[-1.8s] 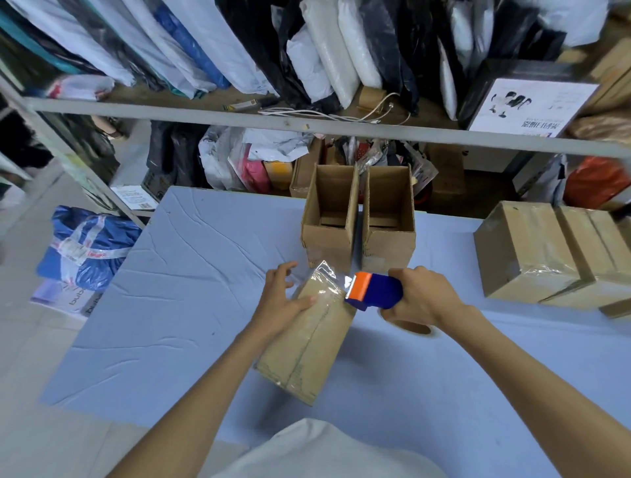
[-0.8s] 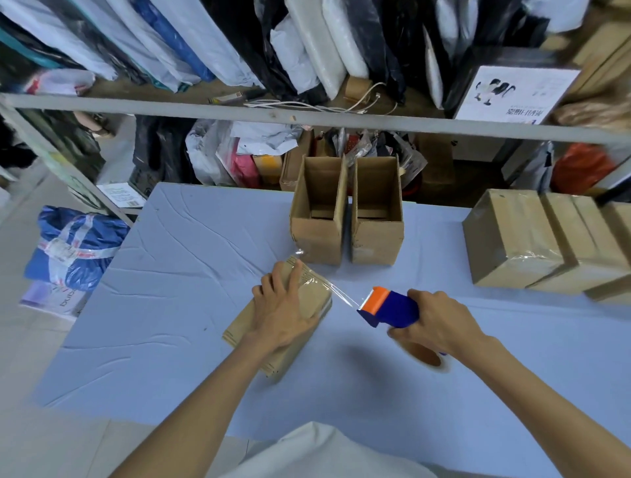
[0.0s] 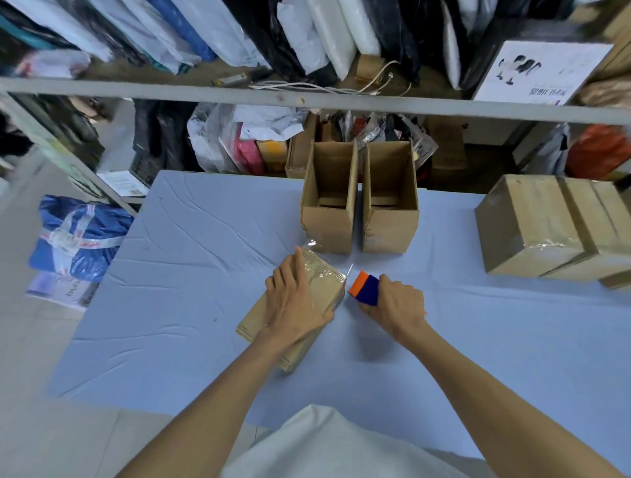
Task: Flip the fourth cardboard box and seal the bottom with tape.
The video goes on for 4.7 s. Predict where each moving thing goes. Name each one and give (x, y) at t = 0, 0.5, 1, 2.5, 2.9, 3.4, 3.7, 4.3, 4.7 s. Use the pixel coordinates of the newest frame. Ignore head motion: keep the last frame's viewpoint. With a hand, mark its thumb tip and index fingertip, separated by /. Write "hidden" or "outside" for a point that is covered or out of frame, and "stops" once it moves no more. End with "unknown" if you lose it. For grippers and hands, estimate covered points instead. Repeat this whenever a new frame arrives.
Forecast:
small taped cardboard box: (293, 309) (290, 310) (328, 308) (334, 300) stops
orange and blue tape dispenser: (375, 294) (394, 299) (390, 333) stops
left hand: (335, 309)/(294, 249) (334, 306)/(291, 248) (329, 269)/(288, 238) (315, 258)/(313, 245) (316, 252)/(313, 250) (315, 249)/(315, 255) (318, 247)/(316, 253) (318, 253)/(310, 233) (313, 247)/(323, 238)
right hand: (367, 298)/(385, 289) (397, 311)/(401, 291) (351, 265)/(365, 256) (358, 270)/(353, 255) (357, 271)/(359, 253) (359, 254)/(362, 259) (362, 251)/(364, 259) (364, 254)/(373, 242) (345, 253)/(362, 248)

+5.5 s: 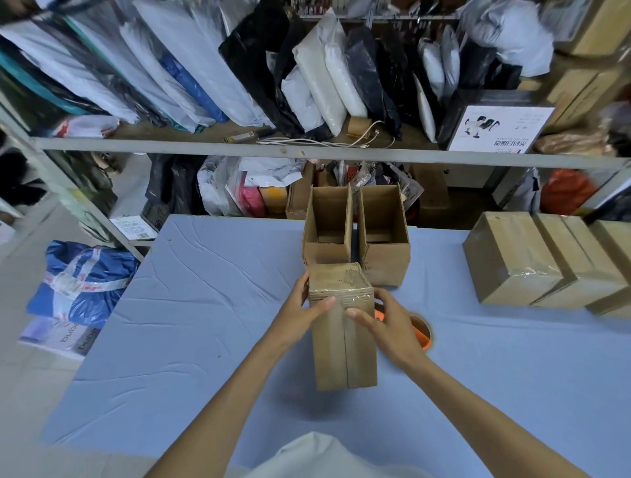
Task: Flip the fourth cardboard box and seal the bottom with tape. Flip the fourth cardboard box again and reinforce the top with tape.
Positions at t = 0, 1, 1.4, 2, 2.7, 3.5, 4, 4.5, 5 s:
small taped cardboard box: (343, 326) (325, 315) (316, 327) (324, 326) (318, 319) (315, 313) stops
orange and blue tape dispenser: (414, 331) (414, 331) (414, 331) (414, 331) (395, 319) (377, 300) (370, 321) (390, 337) (439, 350)
left hand: (338, 292)/(319, 267) (297, 301)/(294, 296) (307, 329)/(285, 296) (323, 355)/(288, 304) (314, 344)/(284, 309) (336, 299)/(343, 298) (331, 315)/(333, 319) (335, 347)/(342, 349) (321, 351)/(321, 354)
right hand: (347, 309)/(358, 285) (359, 296)/(364, 288) (336, 325)/(344, 308) (345, 347)/(355, 313) (380, 348)/(401, 330) (385, 327)/(380, 300) (368, 357)/(368, 311) (380, 370)/(381, 340) (428, 383)/(429, 353)

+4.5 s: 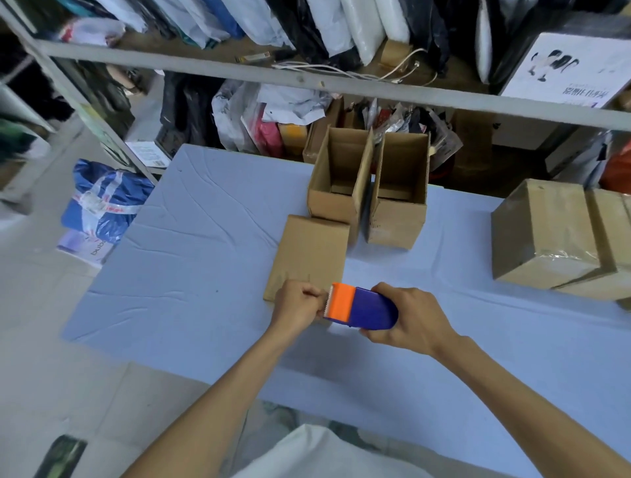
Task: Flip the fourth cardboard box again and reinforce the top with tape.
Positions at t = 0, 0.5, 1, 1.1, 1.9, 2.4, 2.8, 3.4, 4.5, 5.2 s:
small taped cardboard box: (309, 264) (309, 264) (309, 268) (309, 269) (310, 266) (310, 267) (310, 267) (328, 269) (306, 269) (310, 268)
orange and blue tape dispenser: (363, 307) (417, 327) (421, 332) (419, 331) (411, 331) (411, 333) (410, 331) (373, 324) (329, 321) (329, 319)
left hand: (324, 301)/(329, 305) (309, 303)/(308, 306) (318, 308)/(286, 276) (317, 307)/(284, 276) (326, 305)/(266, 272) (327, 295)/(283, 257) (346, 290)/(290, 249) (329, 286)/(301, 257) (301, 297)/(286, 259) (303, 294)/(290, 259)
right hand: (364, 331)/(371, 303) (411, 351)/(420, 323) (415, 354)/(424, 324) (413, 353)/(424, 323) (409, 350)/(418, 321) (411, 352)/(417, 323) (407, 348)/(416, 319) (380, 339)/(388, 307) (357, 349)/(366, 320) (353, 333)/(364, 305)

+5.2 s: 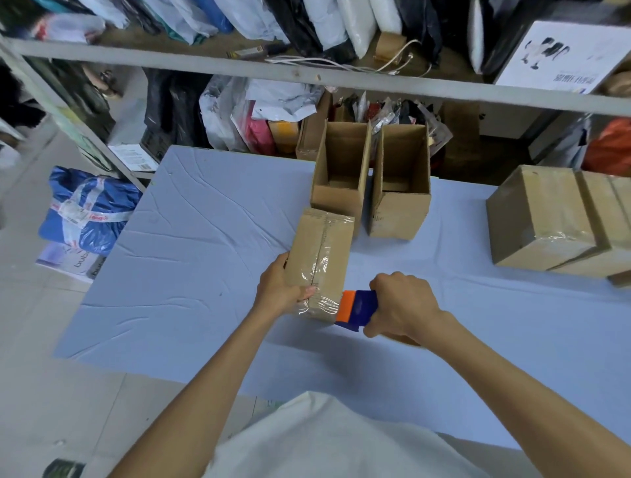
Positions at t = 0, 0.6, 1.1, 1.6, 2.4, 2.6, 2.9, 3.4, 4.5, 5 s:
small taped cardboard box: (319, 264) (313, 264) (312, 264) (320, 270) (314, 267) (308, 268) (320, 275) (338, 281) (350, 278) (350, 278)
orange and blue tape dispenser: (366, 310) (398, 280) (397, 296) (409, 307) stops
left hand: (315, 291)/(298, 256) (312, 289)/(293, 255) (318, 287)/(289, 257) (321, 258)/(296, 257) (293, 224)/(303, 221) (284, 222)/(291, 220) (293, 226)/(290, 216) (309, 243)/(310, 232) (324, 235)/(325, 231) (328, 231)/(324, 233)
right hand: (369, 326)/(378, 297) (388, 311)/(408, 285) (405, 321)/(403, 302) (343, 288)/(346, 270) (370, 263)/(375, 235) (351, 263)/(370, 250) (357, 257)/(360, 241) (372, 254)/(376, 238) (371, 253)/(379, 231) (378, 237)/(381, 240)

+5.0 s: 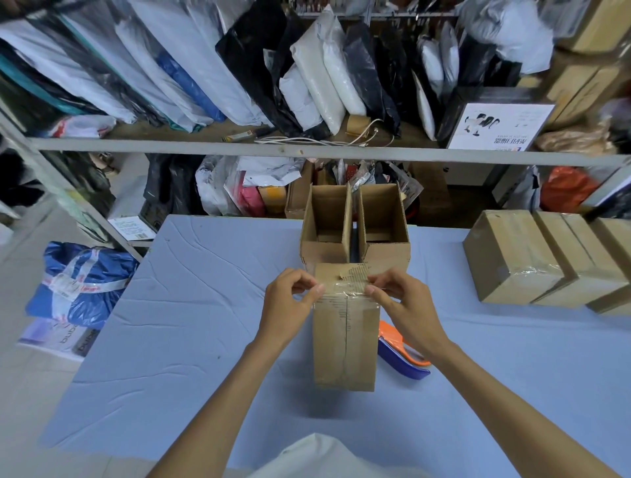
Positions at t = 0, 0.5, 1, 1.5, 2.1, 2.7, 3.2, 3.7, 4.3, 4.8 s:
small taped cardboard box: (346, 327) (344, 328) (345, 326) (347, 329) (340, 331) (336, 331) (336, 327) (405, 313) (463, 279) (445, 256)
left hand: (321, 284)/(318, 287) (317, 280)/(317, 286) (316, 278)/(315, 276) (332, 278)/(320, 277) (309, 277)/(311, 276) (307, 279)/(310, 279) (345, 327)/(322, 293) (410, 340)/(388, 284) (482, 295)/(451, 257) (473, 257)/(443, 230)
right hand: (367, 286)/(370, 289) (367, 281)/(369, 290) (368, 280)/(379, 261) (340, 277)/(366, 269) (375, 289)/(363, 278) (365, 305)/(361, 276) (360, 320)/(366, 299) (435, 317)/(452, 301) (508, 291)/(524, 263) (488, 259)/(493, 232)

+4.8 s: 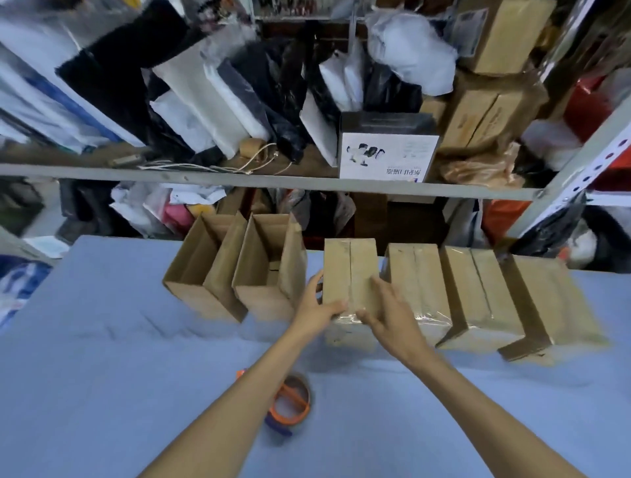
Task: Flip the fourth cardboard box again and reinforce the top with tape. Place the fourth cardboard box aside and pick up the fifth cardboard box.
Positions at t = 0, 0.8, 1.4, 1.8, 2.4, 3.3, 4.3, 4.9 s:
small untaped cardboard box: (270, 266) (268, 261) (275, 271) (271, 280) (203, 341) (172, 372) (173, 373) (174, 378)
left hand: (346, 304)/(326, 270) (311, 267)/(314, 234) (283, 282)/(279, 275) (255, 376)/(251, 356) (118, 345)/(133, 318) (102, 377)/(103, 344) (121, 378)/(98, 327) (122, 362)/(111, 364)
right hand: (357, 309)/(371, 276) (360, 302)/(371, 291) (347, 297)/(359, 277) (284, 288)/(302, 277) (211, 345)/(237, 339) (192, 377)/(207, 359) (177, 393)/(202, 326) (188, 394)/(190, 382)

